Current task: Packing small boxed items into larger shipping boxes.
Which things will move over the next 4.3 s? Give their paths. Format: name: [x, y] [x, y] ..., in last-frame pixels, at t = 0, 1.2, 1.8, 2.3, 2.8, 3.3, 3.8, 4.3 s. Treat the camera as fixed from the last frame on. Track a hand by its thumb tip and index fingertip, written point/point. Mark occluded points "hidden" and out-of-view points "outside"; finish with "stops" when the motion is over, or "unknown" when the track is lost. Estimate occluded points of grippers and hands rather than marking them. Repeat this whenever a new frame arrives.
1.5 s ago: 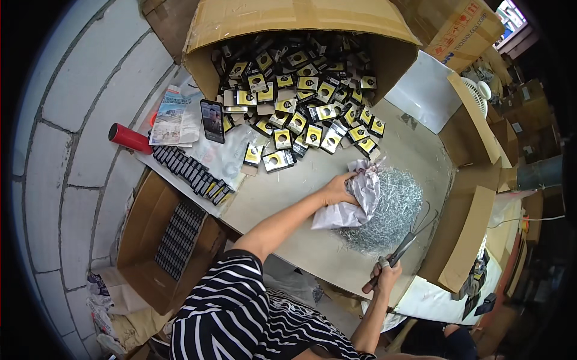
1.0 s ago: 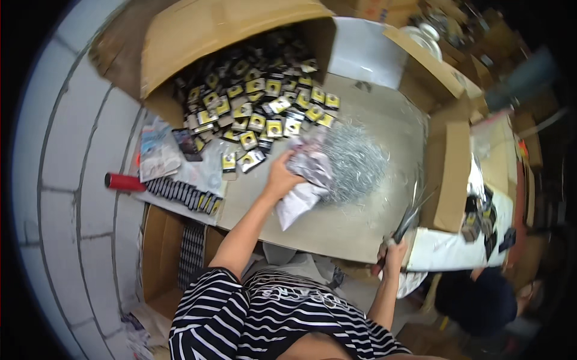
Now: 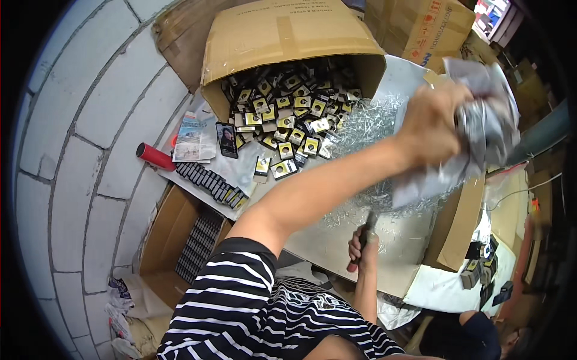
crumpled white wrapping paper: [469, 130] [497, 136] [486, 144] [487, 130] [477, 133] [421, 69] [391, 86] [332, 152]
tangled clump of metal pins: [374, 148] [418, 181] [409, 174] [409, 171] [405, 177] [463, 132] [440, 133] [431, 155]
pronged tool with red-tipped handle: [364, 236] [379, 257] [381, 243] [380, 244] [387, 234] [430, 217] [428, 204] [427, 200]
left hand: [462, 136]/[465, 117] [511, 96]/[523, 81] [504, 116]/[510, 98] [502, 101]/[509, 80] [470, 114]/[477, 95] [437, 28]/[440, 19] [397, 26]/[409, 21] [321, 136]/[321, 120]
right hand: [372, 222]/[360, 232] [390, 240]/[379, 250] [384, 234]/[375, 243] [383, 233]/[374, 242] [384, 228]/[381, 234] [431, 211]/[428, 211] [426, 196]/[427, 196] [428, 196]/[429, 196]

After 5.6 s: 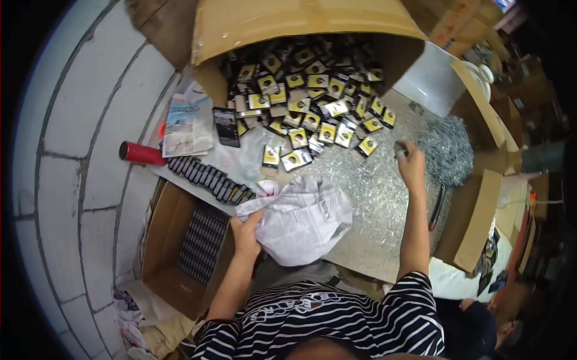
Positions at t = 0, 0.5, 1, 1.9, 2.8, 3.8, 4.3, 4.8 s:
crumpled white wrapping paper: [302, 219] [301, 195] [306, 221] [133, 307] [128, 302] hidden hidden hidden
left hand: [261, 212]/[261, 201] [286, 207]/[285, 192] [300, 243]/[284, 212] [140, 322]/[136, 320] [132, 309]/[124, 303] [131, 239]/[128, 229] [229, 109]/[198, 94] [239, 112]/[214, 102]
right hand: [398, 151]/[397, 145] [297, 219]/[301, 198] [304, 235]/[317, 217] [271, 290]/[260, 282] [262, 296]/[250, 290] [281, 291]/[275, 282] [332, 283]/[330, 270] [304, 53]/[297, 54]

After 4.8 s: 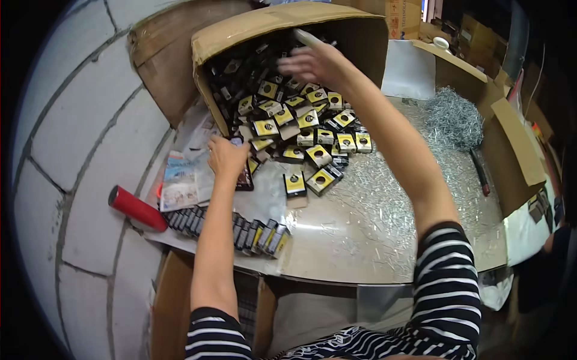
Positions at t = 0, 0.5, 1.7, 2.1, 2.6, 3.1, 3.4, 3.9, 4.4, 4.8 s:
black smartphone: [241, 166] [230, 171] [193, 180] [222, 163] [224, 157] [232, 160] [238, 156] [234, 145] [233, 153] [233, 153]
large taped cardboard carton: [288, 31] [285, 61] [279, 68] stops
heap of small yellow and black boxes: [298, 117] [298, 117] [312, 127] [323, 126] [324, 129] [328, 131] [327, 135] [318, 149] [329, 150] [329, 150]
small yellow and black box: hidden hidden hidden [334, 230] [334, 230] [334, 230] [334, 230] [334, 230] [345, 248] [353, 218]
left hand: [244, 146]/[215, 141] [243, 158]/[209, 149] [192, 165]/[169, 159] [221, 149]/[194, 143] [227, 142]/[197, 138] [237, 140]/[213, 141] [241, 133]/[217, 138] [240, 125]/[211, 130] [297, 289]/[280, 280] [298, 279]/[278, 268]
right hand: [296, 35]/[288, 54] [295, 46]/[294, 42] [225, 181]/[224, 173] [280, 151]/[279, 141] [242, 158]/[238, 150] [268, 152]/[267, 146] [276, 130]/[276, 125] [284, 125]/[286, 114] [350, 272]/[332, 261] [356, 241]/[344, 230]

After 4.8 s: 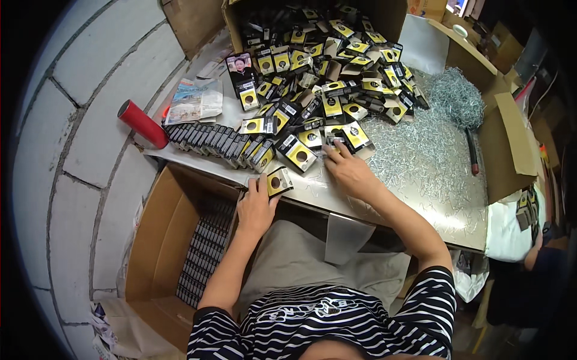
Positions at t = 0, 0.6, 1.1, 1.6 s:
heap of small yellow and black boxes: [329, 76] [323, 75] [317, 82] [334, 86]
small yellow and black box: [275, 183] [328, 135] hidden hidden
left hand: [278, 199]/[262, 184] [324, 148]/[314, 141] [319, 116]/[312, 112] [282, 225]/[280, 223]
right hand: [339, 173]/[330, 160] [346, 91]/[339, 81] [427, 184]/[424, 173] [409, 267]/[409, 264]

